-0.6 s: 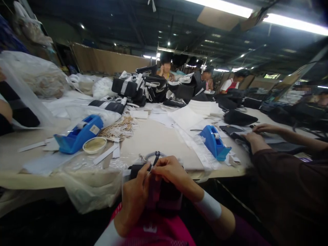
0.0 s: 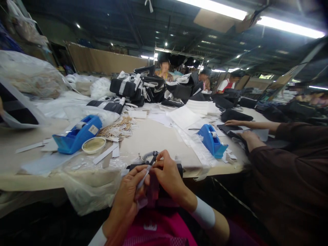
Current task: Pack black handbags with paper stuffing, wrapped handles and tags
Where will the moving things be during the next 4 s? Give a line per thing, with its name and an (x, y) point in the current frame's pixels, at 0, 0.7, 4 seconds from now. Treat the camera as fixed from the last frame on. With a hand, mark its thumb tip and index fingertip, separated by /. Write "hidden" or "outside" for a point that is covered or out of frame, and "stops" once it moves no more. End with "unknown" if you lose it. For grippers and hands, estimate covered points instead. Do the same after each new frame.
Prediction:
right hand: (155, 171)/(156, 162) (151, 170)/(145, 170) (183, 138)/(181, 133)

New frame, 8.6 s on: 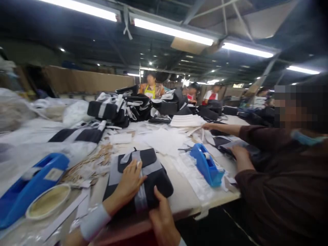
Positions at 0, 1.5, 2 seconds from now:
black handbag with wrapped handles: (139, 183) (146, 188) (147, 187)
right hand: (153, 183)/(147, 181) (157, 194)/(156, 178) (169, 168)/(170, 164)

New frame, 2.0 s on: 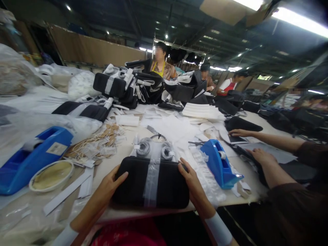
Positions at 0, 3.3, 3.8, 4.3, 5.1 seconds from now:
black handbag with wrapped handles: (152, 180) hidden hidden (164, 161) (160, 168)
white foam strip: hidden hidden hidden (208, 178) (203, 144)
right hand: (179, 164)/(179, 158) (213, 110)/(215, 108) unknown

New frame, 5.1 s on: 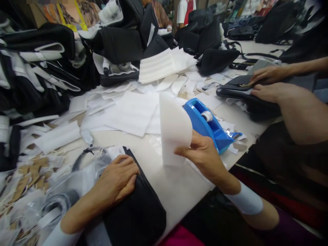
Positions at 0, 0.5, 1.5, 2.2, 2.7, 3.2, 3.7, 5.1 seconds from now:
black handbag with wrapped handles: (123, 208) (130, 203) (133, 204) (134, 206) (129, 198) (130, 195) (132, 201) (126, 208)
white foam strip: (174, 130) (178, 188) (162, 187) (165, 188) (164, 191) (158, 187) hidden (148, 179)
left hand: (136, 175)/(136, 183) (133, 177)/(138, 181) (134, 176)/(138, 181) (132, 176)/(137, 182) (132, 175)/(136, 182) (132, 173)/(134, 182) (140, 171)/(147, 154) (144, 174)/(151, 172)
right hand: (173, 150)/(171, 146) (182, 178)/(169, 176) (153, 169)/(152, 161) (154, 172)/(150, 157) (143, 170)/(144, 165) (136, 161)/(140, 160) unknown

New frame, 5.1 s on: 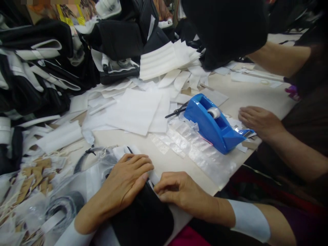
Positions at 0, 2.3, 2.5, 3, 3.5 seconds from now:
black handbag with wrapped handles: (131, 212) outside outside outside (138, 238)
left hand: (148, 175)/(156, 173) (138, 168)/(146, 160) (106, 162)/(118, 150) outside (107, 245)/(79, 222)
right hand: (158, 199)/(154, 197) (96, 204)/(107, 163) (101, 189)/(113, 153) (115, 182)/(119, 157) (143, 176)/(143, 153)

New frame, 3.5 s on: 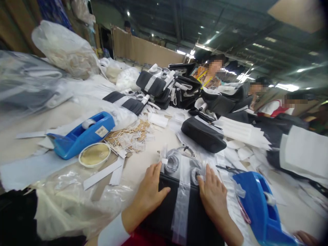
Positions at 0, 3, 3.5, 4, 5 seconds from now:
black handbag with wrapped handles: (179, 205) hidden hidden (165, 196) hidden
white foam strip: hidden (263, 148) (160, 150) (136, 181) hidden
left hand: (166, 188)/(162, 164) (259, 150)/(255, 145) (157, 151)/(160, 140) (146, 159)/(149, 142) unknown
right hand: (202, 178)/(207, 167) (313, 238)/(296, 229) unknown

